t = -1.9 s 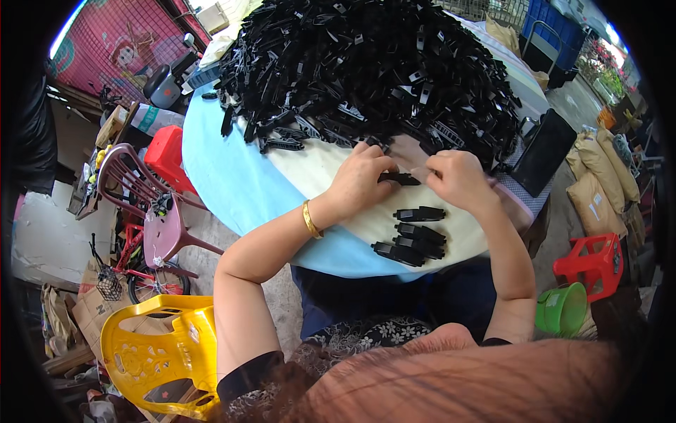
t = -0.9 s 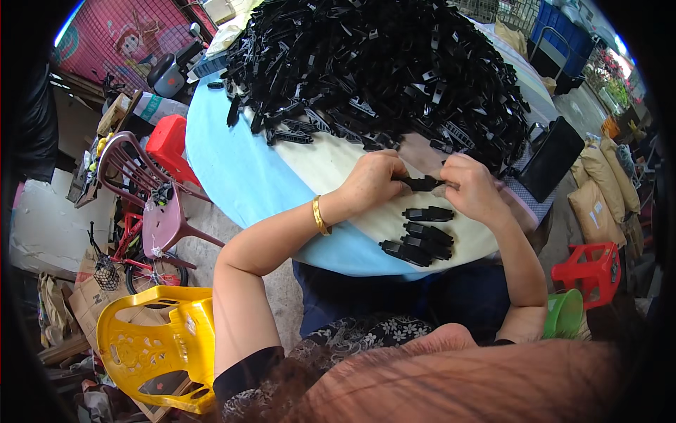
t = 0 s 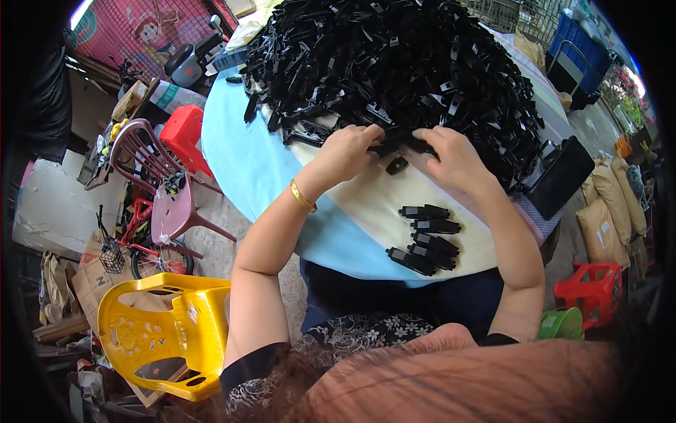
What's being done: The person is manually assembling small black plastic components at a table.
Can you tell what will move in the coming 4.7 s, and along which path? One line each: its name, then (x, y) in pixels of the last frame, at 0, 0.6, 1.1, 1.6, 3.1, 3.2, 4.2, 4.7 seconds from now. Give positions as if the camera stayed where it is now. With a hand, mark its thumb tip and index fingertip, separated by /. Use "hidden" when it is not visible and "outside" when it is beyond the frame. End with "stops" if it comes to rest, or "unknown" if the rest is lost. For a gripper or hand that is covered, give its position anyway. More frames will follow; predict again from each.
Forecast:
black plastic clip: (384, 146) (367, 169) (394, 175) (395, 190) (395, 226) stops
black plastic clip: hidden hidden hidden hidden (391, 185) (392, 191) (394, 206) (394, 206)
left hand: (371, 155)/(377, 137) (349, 160)/(377, 149) (375, 181)/(384, 170) (378, 196)/(384, 187) (381, 193)/(385, 179) (381, 192)/(385, 179) (376, 176)/(389, 169) (398, 186)/(406, 171)
right hand: (428, 158)/(418, 143) (427, 171)/(422, 158) (416, 184)/(416, 174) (409, 187)/(409, 178) (414, 185)/(406, 180) (417, 188)/(409, 183) (407, 158)/(401, 154) (438, 165)/(429, 155)

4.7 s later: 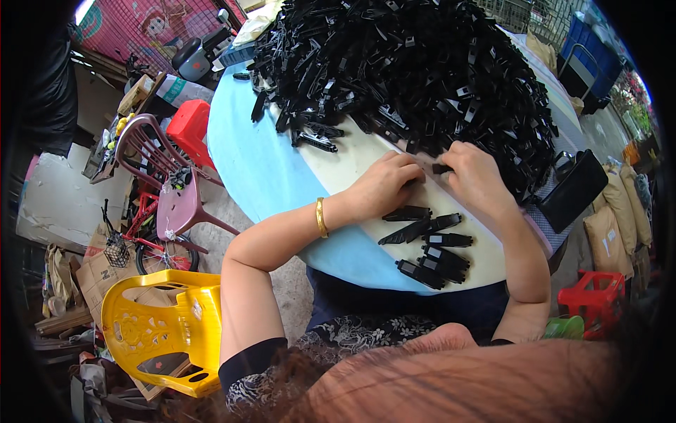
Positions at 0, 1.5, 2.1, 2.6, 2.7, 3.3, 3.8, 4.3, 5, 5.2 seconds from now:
black plastic clip: (408, 184) (451, 226) stops
black plastic clip: hidden (406, 163) (422, 176) (409, 175) (414, 178) (417, 177) (421, 210) stops
black plastic clip: hidden hidden hidden hidden hidden hidden hidden (416, 178) (417, 179) (421, 194)
left hand: (410, 193)/(419, 178) (372, 166)/(383, 148) (401, 189)/(405, 174) (387, 176)/(401, 159) (391, 181)/(402, 166) (391, 184)/(395, 172) (395, 180)/(402, 165) (397, 177)/(402, 171) (395, 183)/(402, 172) (397, 200)/(404, 188)
right hand: (452, 172)/(443, 162) (445, 159)/(438, 141) (438, 181)/(428, 167) (437, 172)/(428, 159) (430, 174)/(419, 164) (443, 175)/(436, 170) (425, 170)/(425, 158) (434, 158)/(423, 147) (436, 177)/(429, 170) (434, 193)/(428, 187)

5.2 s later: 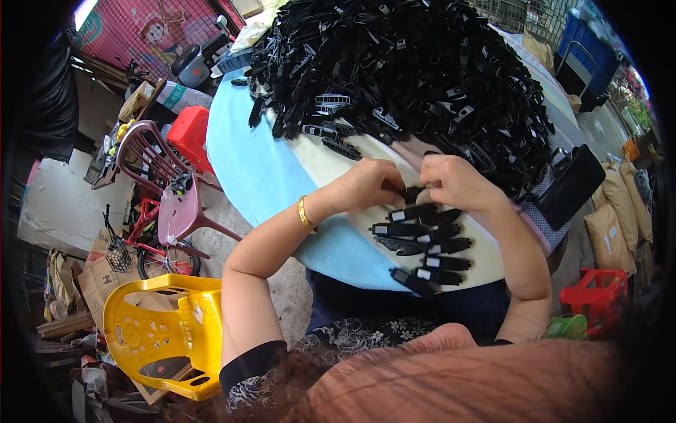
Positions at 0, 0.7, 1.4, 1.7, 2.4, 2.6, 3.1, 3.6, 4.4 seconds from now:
black plastic clip: (412, 195) (407, 208) stops
black plastic clip: hidden (404, 174) (412, 180) (416, 197) stops
black plastic clip: hidden hidden hidden hidden (404, 173) (410, 179) (409, 183) (406, 176) (421, 212)
left hand: (391, 201)/(398, 189) (398, 184)/(397, 170) (398, 189)/(401, 178) (316, 131)/(319, 124) (392, 184)/(401, 170) (393, 186)/(404, 173) (394, 189)/(405, 175) (397, 188)/(401, 175) (369, 153)/(375, 135)
right hand: (428, 194)/(422, 188) (425, 169)/(410, 146) (430, 182)/(419, 173) (469, 185)/(481, 176) (432, 172)/(425, 163) (435, 157)/(428, 149) (446, 172)/(448, 166) (427, 180)/(417, 168) (440, 162)/(436, 150)

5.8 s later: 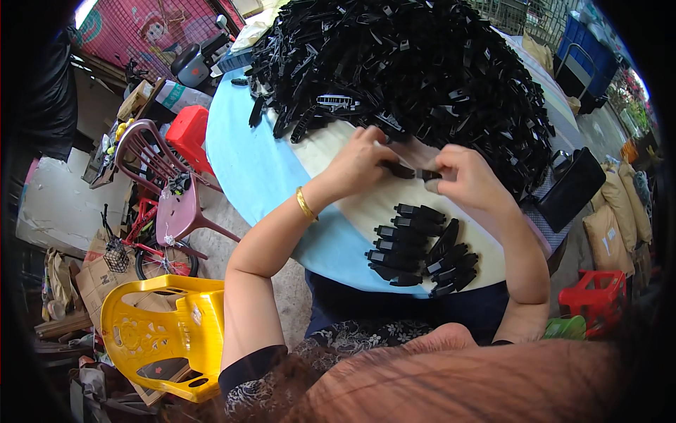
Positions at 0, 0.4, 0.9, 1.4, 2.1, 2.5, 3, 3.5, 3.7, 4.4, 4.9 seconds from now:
black plastic clip: (397, 168) (409, 176) (447, 228) (447, 228) (447, 228) (447, 228) (447, 228) (447, 228) (447, 228) hidden hidden
black plastic clip: hidden hidden hidden hidden (398, 184) (409, 185) (412, 184) (424, 221) stops
black plastic clip: hidden hidden hidden hidden (341, 154) (341, 154) (341, 154) (351, 154) (362, 163) (394, 171) (398, 172)
left hand: (380, 169)/(395, 160) (389, 181)/(390, 172) (368, 136)/(369, 110) (371, 157)/(377, 141) (381, 178)/(401, 173) (390, 193)/(398, 181) (388, 187)/(393, 179) (360, 168)/(355, 151) (350, 176)/(347, 162) (386, 169)/(390, 158) (401, 183)/(393, 158)
right hand: (439, 191)/(433, 175) (438, 176)/(429, 169) (435, 148)/(425, 125) (427, 155)/(416, 137) (431, 181)/(421, 168) (434, 198)/(428, 185) (441, 181)/(430, 175) (444, 177)/(437, 162) (450, 177)/(439, 165) (422, 207)/(415, 198) (441, 181)/(429, 169)

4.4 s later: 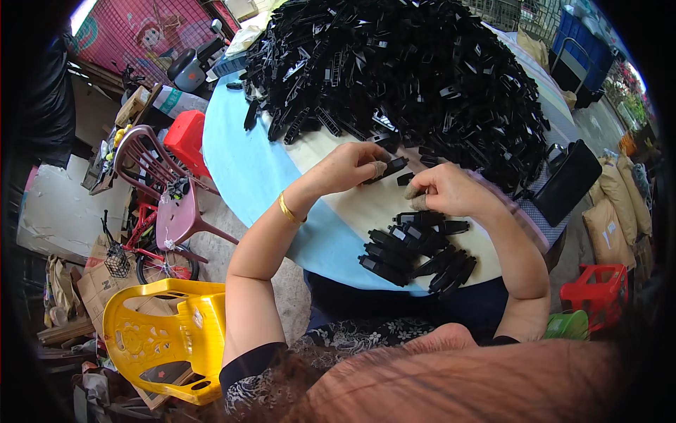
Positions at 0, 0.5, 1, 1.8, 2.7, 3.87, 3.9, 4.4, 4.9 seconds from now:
black plastic clip: (386, 169) (388, 170) (406, 193) (398, 231) stops
black plastic clip: hidden hidden hidden (373, 151) (404, 188) (398, 217) stops
black plastic clip: hidden hidden hidden hidden hidden (378, 153) (378, 152) (396, 184) (392, 184)
left hand: (379, 168)/(383, 157) (394, 181)/(386, 157) (390, 200)/(386, 188) (352, 149)/(356, 137) (378, 192)/(382, 182) (367, 161)/(363, 144) (367, 161)/(366, 143) (380, 188)/(397, 169) (377, 192)/(405, 188)
right hand: (416, 205)/(409, 196) (435, 178)/(423, 167) (437, 195)/(436, 190) (415, 192)/(405, 179) (428, 190)/(423, 178) (392, 174)/(390, 162) (393, 173)/(392, 161) (427, 184)/(423, 171) (437, 189)/(432, 177)

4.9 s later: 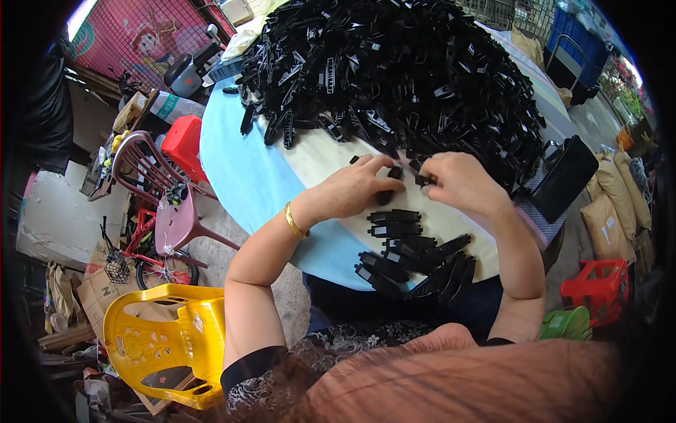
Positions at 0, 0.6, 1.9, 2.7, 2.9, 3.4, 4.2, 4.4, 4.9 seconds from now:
black plastic clip: (389, 185) (401, 187) (410, 207) stops
black plastic clip: hidden hidden (391, 189) (403, 188) (400, 184) (403, 189) (413, 212) stops
black plastic clip: hidden hidden hidden hidden hidden hidden hidden (363, 137) (397, 160)
left hand: (374, 193)/(402, 189) (384, 193)/(388, 183) (379, 172)/(386, 168) (387, 193)/(389, 180) (387, 194)/(388, 182) (390, 196)/(390, 186) (408, 158)/(404, 137) (360, 129)/(347, 111) (379, 166)/(387, 153)
right hand: (434, 189)/(429, 178) (421, 190)/(412, 184) (416, 175)/(400, 168) (418, 176)/(407, 169) (420, 185)/(410, 174) (422, 189)/(415, 184) (444, 169)/(438, 159) (438, 170)/(432, 161) (433, 174)/(427, 161)

